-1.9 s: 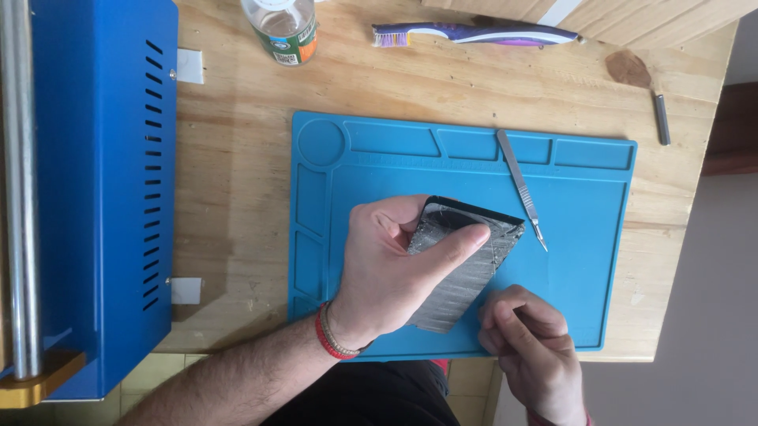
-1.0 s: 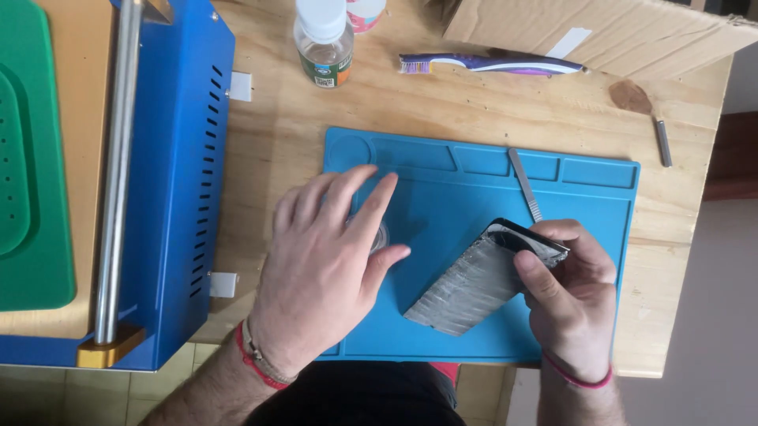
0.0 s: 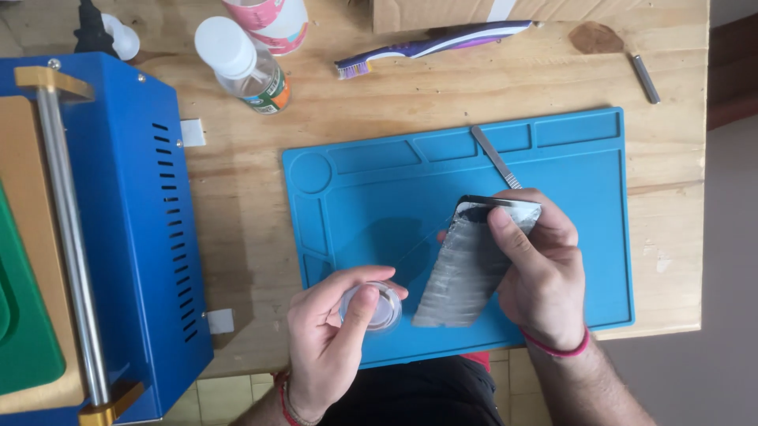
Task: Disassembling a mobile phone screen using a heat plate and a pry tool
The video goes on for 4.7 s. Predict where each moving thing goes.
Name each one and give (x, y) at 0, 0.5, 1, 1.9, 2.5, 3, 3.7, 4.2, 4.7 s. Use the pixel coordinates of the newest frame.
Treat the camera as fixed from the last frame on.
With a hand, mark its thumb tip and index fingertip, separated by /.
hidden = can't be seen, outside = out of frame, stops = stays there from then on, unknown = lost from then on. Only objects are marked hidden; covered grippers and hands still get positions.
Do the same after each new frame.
cracked gray phone screen: (471, 263) (472, 268) (472, 261) (471, 255) (473, 250) (477, 244) (480, 241) (490, 245) (477, 244)
small clear wire spool: (371, 306) (383, 316) (385, 314) (383, 315) (382, 315) (382, 315) (380, 315) (375, 312) (343, 317)
left hand: (372, 290)/(391, 279) (378, 294)/(393, 294) (381, 294)/(396, 294) (380, 295)/(397, 291) (382, 297)/(396, 291) (382, 297)/(396, 291) (382, 297)/(397, 292) (403, 303)/(393, 280) (368, 302)/(347, 296)
right hand: (498, 216)/(491, 211) (490, 213)/(485, 215) (492, 205)/(483, 205) (494, 197)/(487, 204) (502, 188)/(490, 194) (509, 180)/(497, 189) (518, 170)/(506, 187) (520, 183)/(515, 178) (515, 181)/(503, 176)

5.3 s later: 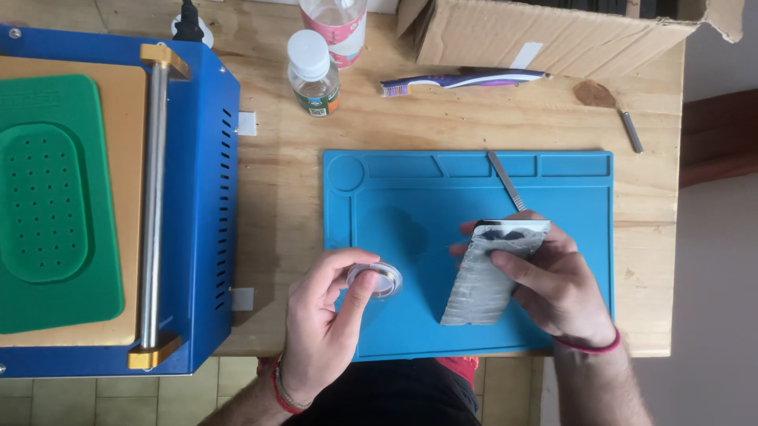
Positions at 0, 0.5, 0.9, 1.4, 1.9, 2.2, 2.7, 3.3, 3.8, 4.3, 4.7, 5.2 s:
cracked gray phone screen: (490, 272) (482, 289) (485, 284) (483, 276) (483, 269) (478, 266) (476, 265) (474, 264) (468, 269) (472, 259) stops
small clear wire spool: (374, 280) (370, 288) (367, 289) (369, 291) (382, 301) (388, 304) (395, 308) (396, 312) (383, 311) (392, 313) (389, 311) (382, 311)
left hand: (369, 274)/(377, 262) (365, 276)/(374, 266) (361, 278)/(368, 266) (365, 281)/(373, 265) (379, 287)/(389, 274) (384, 295)/(389, 277) (395, 303)/(400, 282) (392, 306)/(395, 284) (378, 302)/(381, 283) (388, 307)/(392, 288) (384, 306)/(387, 286) (376, 303)/(379, 285)
right hand: (497, 261)/(495, 230) (558, 234)/(466, 237) (558, 219)/(456, 227) (546, 223)/(450, 226) (543, 211)/(454, 215) (534, 205)/(451, 211) (531, 204)/(455, 212) (528, 199)/(454, 209) (490, 235)/(485, 221) (501, 220)/(495, 232) (490, 216)/(484, 209) (491, 225)/(488, 206)

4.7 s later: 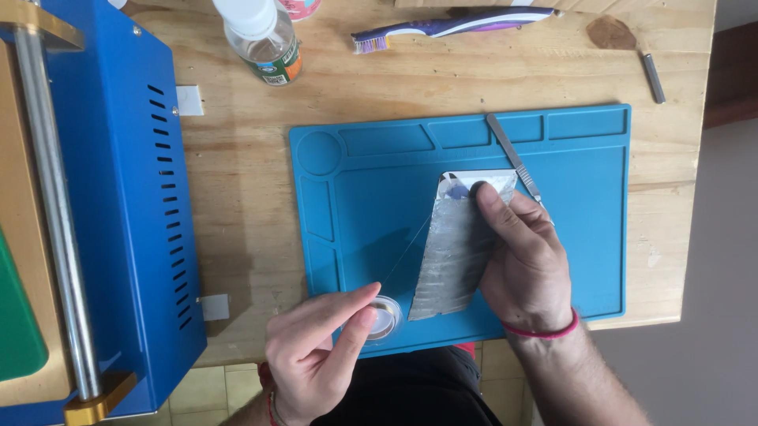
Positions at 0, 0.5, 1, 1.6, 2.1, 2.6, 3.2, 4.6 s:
cracked gray phone screen: (458, 244) (464, 244) (458, 241) (457, 235) (451, 226) (450, 220) (451, 213) (475, 209)
right hand: (486, 195)/(479, 188) (488, 208)/(484, 185) (483, 189)/(479, 184) (480, 180)/(474, 167) (473, 167)/(468, 157) (472, 160)/(467, 152) (476, 150)/(472, 138) (505, 164)/(507, 161)

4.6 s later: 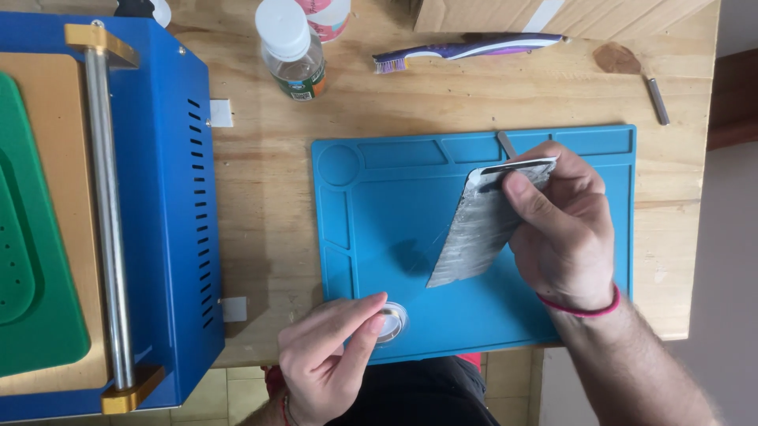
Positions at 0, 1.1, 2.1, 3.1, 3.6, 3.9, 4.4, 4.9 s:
cracked gray phone screen: (484, 222) (485, 217) (488, 215) (493, 208) (495, 203) (500, 203) (513, 216) (517, 222)
small clear wire spool: (385, 322) (388, 320) (387, 317) (387, 320) (388, 320) (383, 317) (373, 298) (373, 298)
left hand: (379, 318)/(381, 297) (383, 320)/(382, 297) (378, 322)/(381, 297) (378, 324)/(382, 299) (378, 324)/(382, 298) (372, 318)/(375, 292) (401, 322)/(376, 279) (511, 215)/(506, 203)
right hand: (513, 181)/(515, 177) (519, 165)/(525, 174) (527, 157)/(526, 151) (533, 146)/(530, 146) (540, 141)/(535, 144) (545, 146)/(546, 146) (540, 181)/(542, 161) (542, 188)/(538, 158)

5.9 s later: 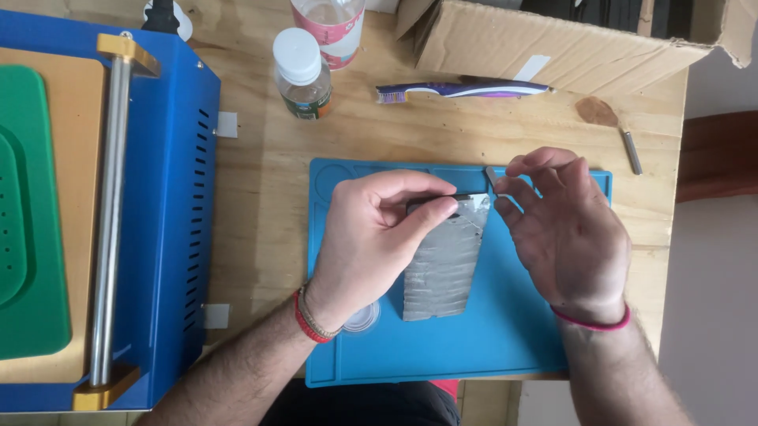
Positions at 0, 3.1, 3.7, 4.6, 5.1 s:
cracked gray phone screen: (443, 257) (471, 276) (426, 234) (379, 220) (382, 223)
left hand: (456, 203)/(456, 194) (469, 220)/(479, 205) (340, 277)/(331, 235) (358, 301)/(352, 250) (360, 309)/(353, 261)
right hand: (581, 166)/(533, 168) outside (408, 293)/(415, 316) (405, 267)/(408, 278) (413, 255)/(417, 270)

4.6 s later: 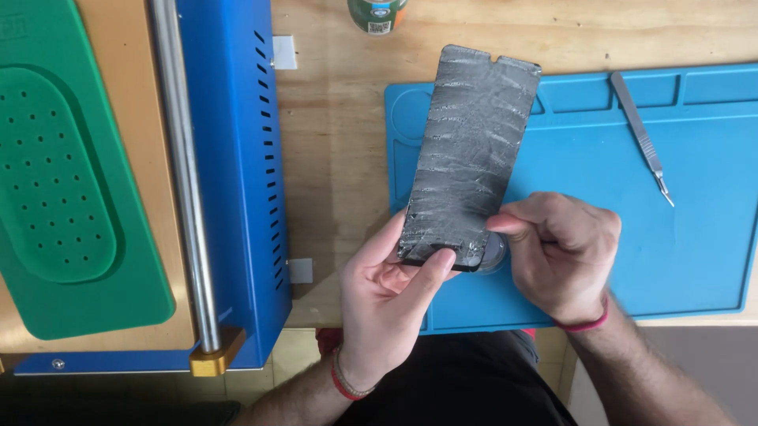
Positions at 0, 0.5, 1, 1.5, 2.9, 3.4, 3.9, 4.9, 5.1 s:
cracked gray phone screen: (469, 160) (470, 163) (474, 167) (493, 188) (542, 162) (467, 137) (479, 182) (493, 125) (509, 123)
metal scalpel: (642, 137) (642, 137) (642, 137) (642, 137) (642, 137) (638, 123) outside outside outside
left hand: (451, 257)/(435, 198) (452, 265)/(435, 211) (453, 272)/(429, 212) (460, 284)/(440, 225) (467, 258)/(449, 209) (532, 245)/(504, 156) (485, 271)/(485, 178) (407, 133)/(541, 107) (441, 122)/(561, 113)
right hand: (498, 213)/(499, 226) (507, 199)/(510, 217) (521, 188)/(520, 209) (605, 147)/(591, 166) (655, 257)/(690, 201) (621, 145)/(640, 137) (718, 121)/(724, 99) outside (757, 238)/(741, 228)

